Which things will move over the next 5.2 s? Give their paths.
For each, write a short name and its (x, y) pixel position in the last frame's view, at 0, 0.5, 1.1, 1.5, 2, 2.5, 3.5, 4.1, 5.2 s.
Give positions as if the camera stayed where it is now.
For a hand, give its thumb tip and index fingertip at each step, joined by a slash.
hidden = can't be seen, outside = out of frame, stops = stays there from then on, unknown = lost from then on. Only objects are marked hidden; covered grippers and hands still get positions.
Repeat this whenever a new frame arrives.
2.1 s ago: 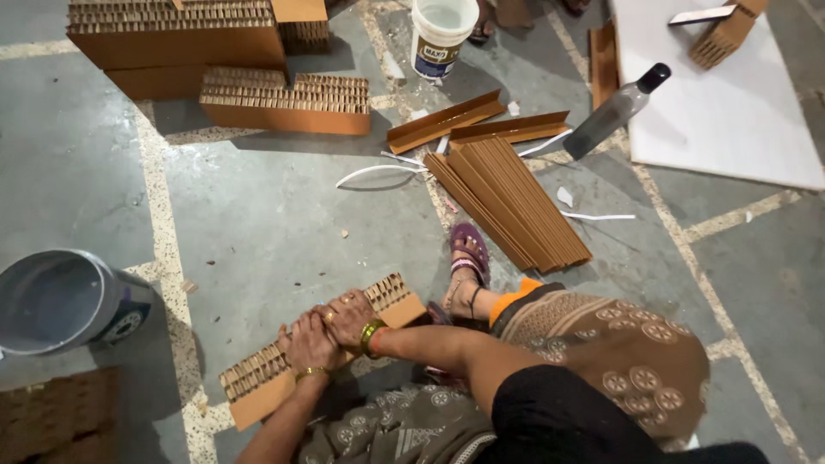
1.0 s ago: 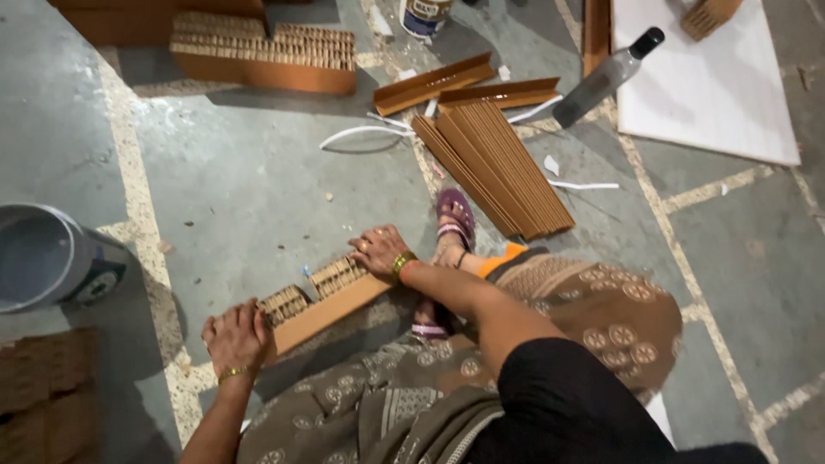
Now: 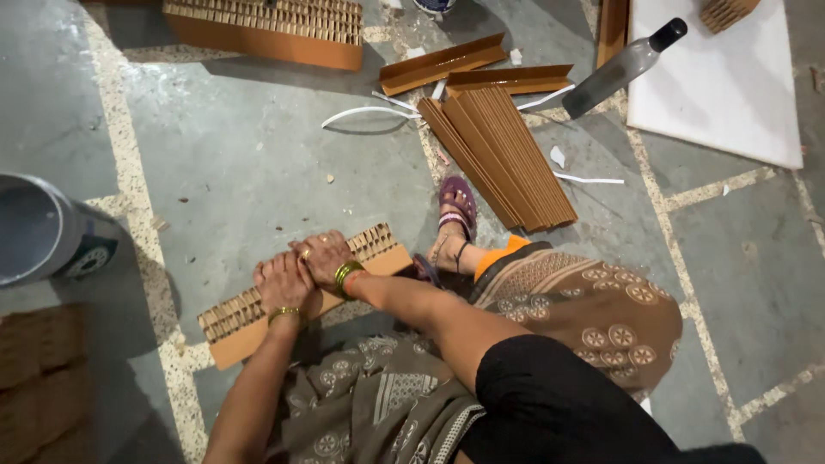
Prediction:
notched honeycomb cardboard block with edge strip: (307, 295) (298, 311) (297, 304) (308, 298) (306, 295) (305, 302) (298, 300) (302, 317) (318, 339)
left hand: (303, 260)/(295, 251) (206, 333)/(201, 324) (223, 316)/(210, 309) (310, 280)/(297, 262) (306, 277)/(295, 258) (217, 321)/(200, 309) (163, 354)/(211, 351) (175, 365)/(181, 367) (223, 336)/(225, 338)
right hand: (301, 262)/(292, 243) (344, 250)/(340, 231) (340, 247)/(335, 228) (308, 270)/(292, 256) (310, 265)/(299, 249) (361, 241)/(356, 222) (388, 233)/(401, 252) (387, 224)/(386, 232) (354, 262)/(358, 260)

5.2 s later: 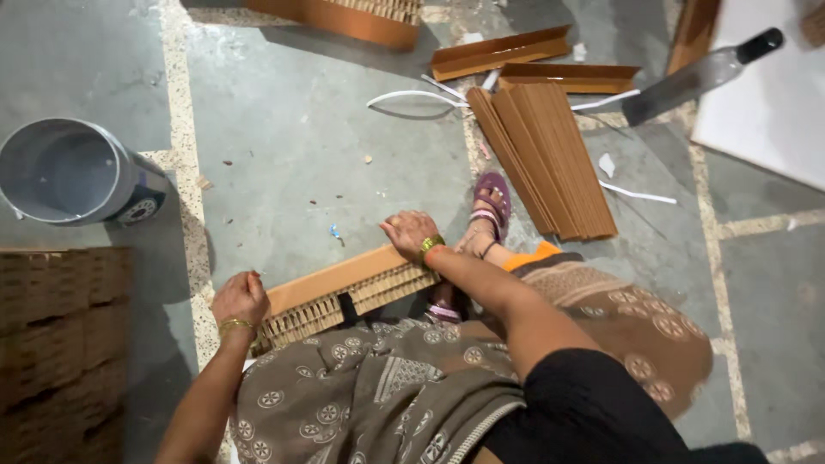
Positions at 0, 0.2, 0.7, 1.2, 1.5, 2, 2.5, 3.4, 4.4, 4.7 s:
notched honeycomb cardboard block with edge strip: (338, 294) (337, 280) (350, 270) (346, 264) (335, 277) (342, 282) (326, 268) (336, 265) (335, 277) (332, 285)
left hand: (253, 275)/(253, 277) (265, 264)/(261, 267) (355, 231)/(352, 241) (353, 222)/(346, 235) (253, 258)/(255, 268) (260, 266)/(264, 276) (327, 229)/(319, 238) (301, 236)/(296, 240) (285, 251)/(274, 263) (340, 242)/(335, 252)
right hand: (383, 226)/(387, 226) (381, 218)/(390, 223) (359, 228)/(371, 238) (358, 222)/(372, 230) (380, 212)/(389, 222) (386, 219)/(394, 225) (347, 225)/(358, 228) (378, 215)/(387, 222) (371, 226)/(382, 234) (343, 242)/(354, 245)

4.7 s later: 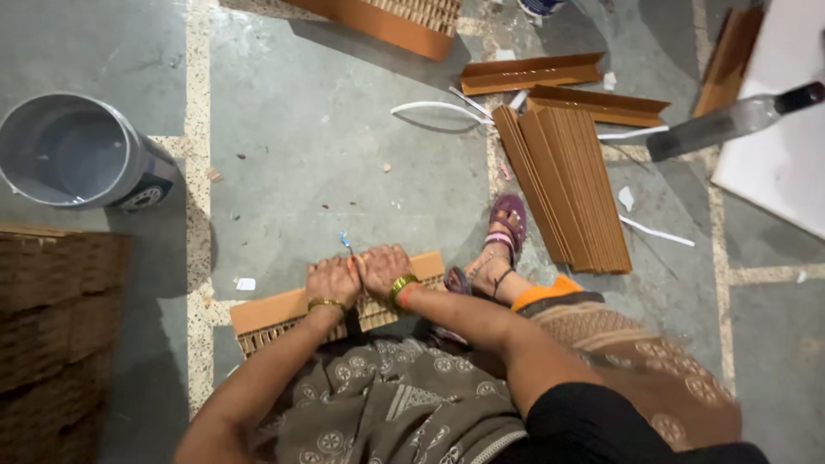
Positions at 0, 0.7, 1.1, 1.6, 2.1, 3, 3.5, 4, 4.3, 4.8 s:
notched honeycomb cardboard block with edge strip: (340, 305) (340, 299) (344, 301) (348, 288) (345, 286) (341, 301) (343, 292) (343, 279) (342, 277) (352, 284)
left hand: (354, 261)/(347, 268) (280, 267)/(277, 279) (253, 283)/(256, 291) (278, 266)/(269, 278) (350, 243)/(343, 249) (244, 282)/(247, 289) (249, 275)/(248, 281) (347, 240)/(341, 248) (343, 237)/(339, 245) (261, 258)/(259, 271)
right hand: (358, 262)/(367, 264) (386, 241)/(396, 249) (400, 242)/(407, 245) (394, 234)/(403, 238) (350, 242)/(359, 246) (403, 244)/(403, 245) (402, 236)/(409, 241) (353, 240)/(362, 244) (350, 236)/(357, 240) (411, 226)/(419, 233)

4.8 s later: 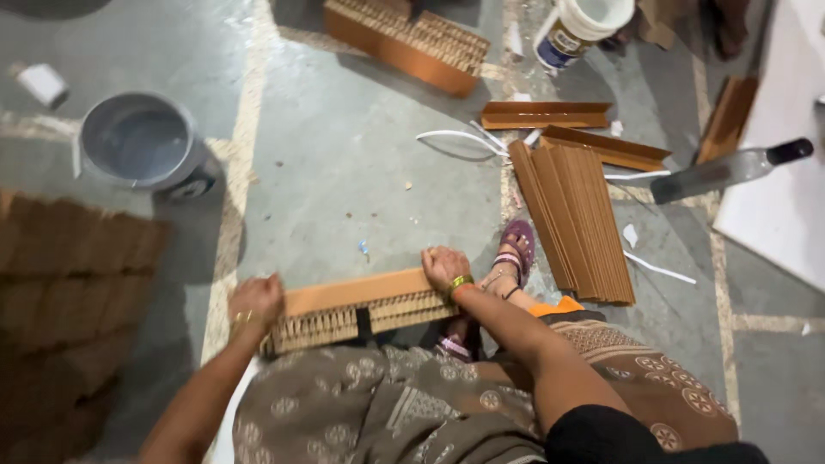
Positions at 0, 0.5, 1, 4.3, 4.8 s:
notched honeycomb cardboard block with edge strip: (361, 308) (362, 305) (348, 307) (542, 174) (440, 403)
left hand: (276, 277)/(271, 292) (273, 281)/(274, 292) (239, 309)/(249, 319) unknown
right hand: (421, 253)/(428, 261) (424, 248)/(427, 254) (432, 258)/(439, 246) (508, 327)/(509, 291) (423, 403)/(416, 375)

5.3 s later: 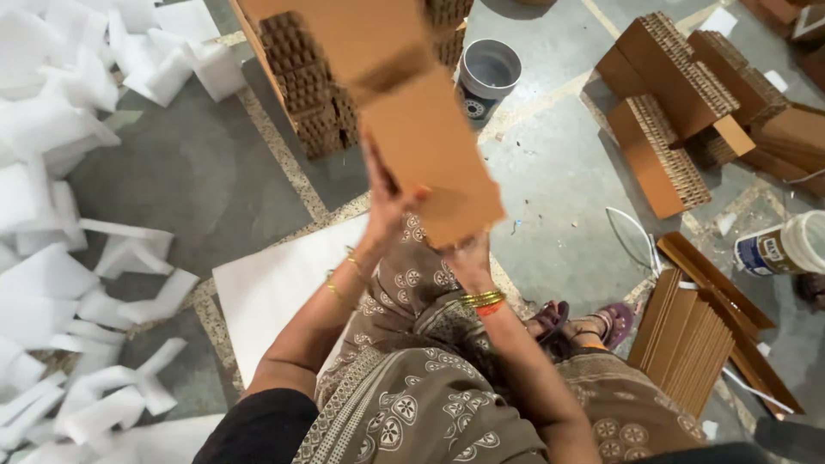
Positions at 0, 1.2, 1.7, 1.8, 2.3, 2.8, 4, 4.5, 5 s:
notched honeycomb cardboard block with edge strip: (402, 103) outside hidden hidden hidden hidden hidden hidden hidden
left hand: (418, 191)/(368, 133) outside unknown
right hand: (429, 243)/(470, 198) (635, 281)/(644, 261) (627, 286)/(630, 267) (624, 288)/(627, 269) (638, 285)/(642, 266) (618, 316)/(617, 300) (632, 352)/(630, 339) (599, 390)/(594, 371) (596, 299)/(606, 281)

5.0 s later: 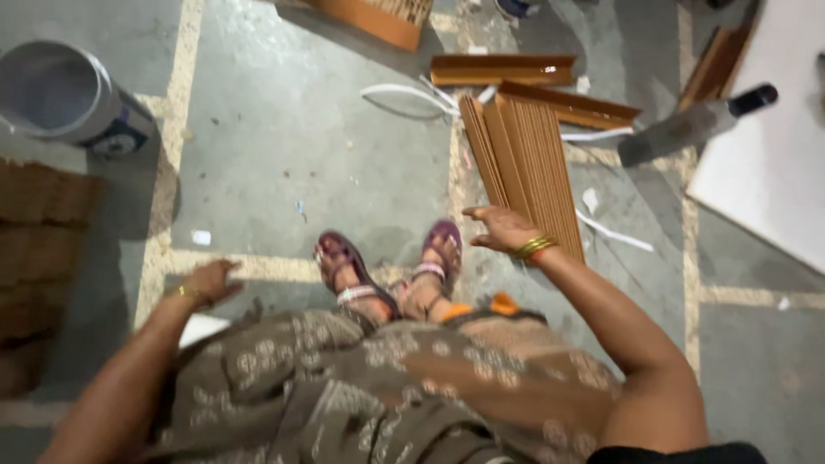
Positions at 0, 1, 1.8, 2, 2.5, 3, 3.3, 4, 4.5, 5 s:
notched honeycomb cardboard block: (376, 18) outside (289, 85) (278, 117) (280, 151) (276, 196) (286, 198) stops
brown L-shaped cardboard edge strip: (501, 71) (501, 71) (501, 71) (501, 71) (501, 71) (501, 71) (501, 71) (493, 76) (483, 66) (427, 48)
left hand: (242, 286)/(236, 260) (241, 309)/(187, 279) (230, 312)/(173, 274) (231, 314)/(174, 275) (230, 316)/(171, 275) (227, 319)/(170, 276) (227, 323)/(169, 281) (233, 324)/(175, 285) (234, 327)/(174, 289) (220, 294)/(186, 281)
right hand: (471, 243)/(465, 210) (332, 110)/(336, 69) (350, 141)/(330, 114) (335, 174)/(334, 135) (338, 166)/(321, 135) (361, 174)/(347, 149) (419, 93)/(417, 77) (432, 101)/(421, 85) (429, 89)/(416, 71) (451, 42)/outside

